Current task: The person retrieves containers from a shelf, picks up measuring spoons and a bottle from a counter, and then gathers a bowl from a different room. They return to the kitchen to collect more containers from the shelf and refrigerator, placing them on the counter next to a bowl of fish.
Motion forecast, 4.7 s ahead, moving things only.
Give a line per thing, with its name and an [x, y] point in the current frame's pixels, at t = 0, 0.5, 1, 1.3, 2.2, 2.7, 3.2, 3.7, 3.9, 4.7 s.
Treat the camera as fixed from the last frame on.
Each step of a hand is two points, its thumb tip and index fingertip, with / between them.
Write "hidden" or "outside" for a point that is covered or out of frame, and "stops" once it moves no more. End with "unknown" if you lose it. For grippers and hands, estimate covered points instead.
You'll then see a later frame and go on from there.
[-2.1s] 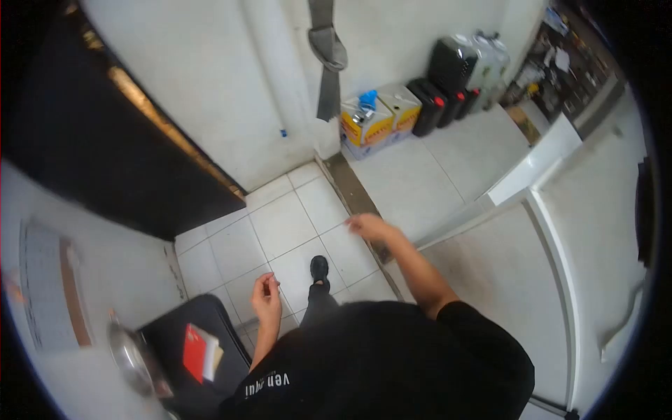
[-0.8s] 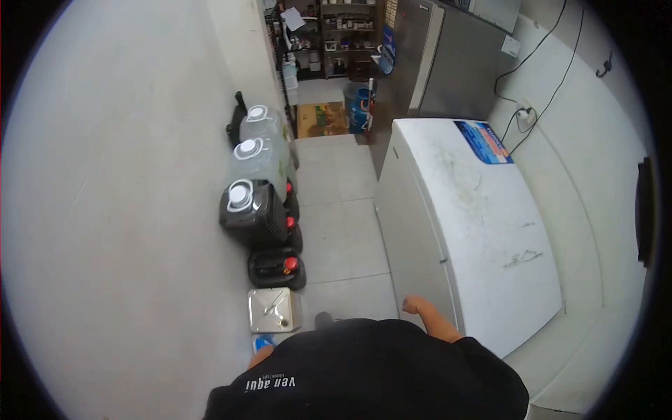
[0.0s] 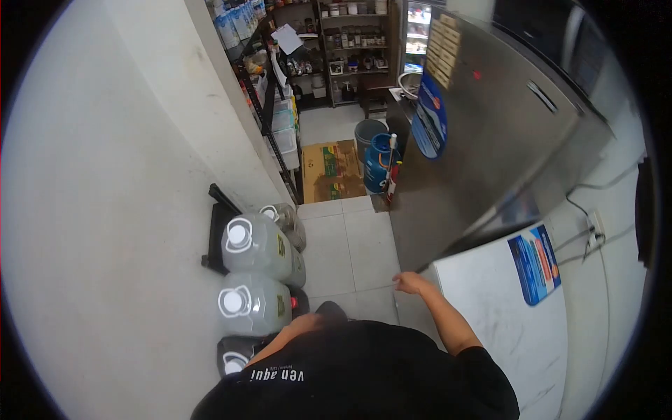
left hand: [322, 323]/[321, 313] [312, 170]/[308, 175] [322, 114]/[322, 106] [323, 95]/[321, 91] [341, 63]/[341, 63] [357, 52]/[358, 50] [376, 50]/[378, 46] [388, 40]/[388, 35] [379, 36]/[377, 31] [345, 13]/[341, 8]
right hand: [397, 286]/[395, 278] [371, 183]/[373, 187] [370, 115]/[375, 118] [360, 85]/[363, 88] [363, 63]/[364, 65] [370, 60]/[373, 62] [410, 56]/[413, 58] [418, 56]/[420, 56] [397, 36]/[400, 34] [349, 6]/[355, 3]

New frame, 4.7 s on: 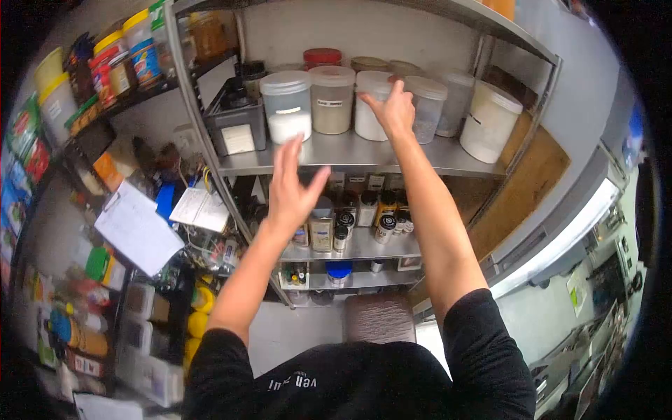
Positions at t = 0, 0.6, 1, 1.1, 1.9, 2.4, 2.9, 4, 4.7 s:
lidded tub of white powder: [374, 106] [395, 121] [467, 210] [498, 264] outside outside stops
lidded tub of beige powder: [332, 101] [346, 106] [342, 113] [340, 115] [546, 357] [554, 409] outside stops
left hand: [325, 168]/[301, 130] [352, 93]/[343, 76] [373, 103]/[346, 80] [373, 107]/[345, 86] [554, 369]/[566, 349] [552, 415]/[572, 398] unknown
right hand: [363, 95]/[396, 79] [382, 115]/[425, 95] [472, 225]/[505, 207] [508, 285]/[534, 267] unknown

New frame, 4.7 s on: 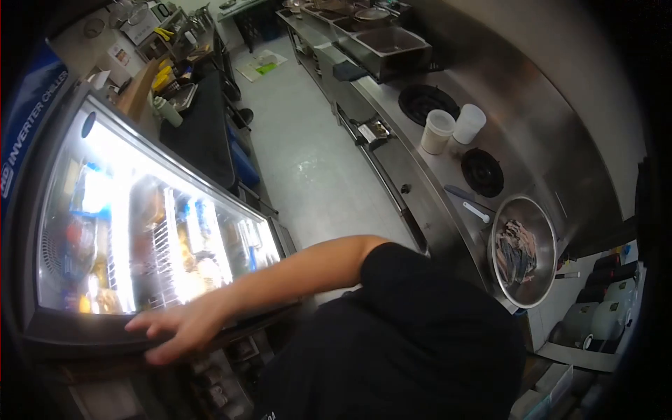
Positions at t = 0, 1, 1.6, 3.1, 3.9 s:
lidded tub of orange powder: hidden [407, 105] [402, 78] [408, 80] [408, 80]
steel bowl of fish fillets: [523, 252] [523, 252] [523, 252] [501, 179] [495, 181]
right hand: [158, 354]/[144, 340] [443, 104]/[445, 98] [536, 220]/[551, 227] [500, 210]/[499, 211] [526, 208]/[523, 210]

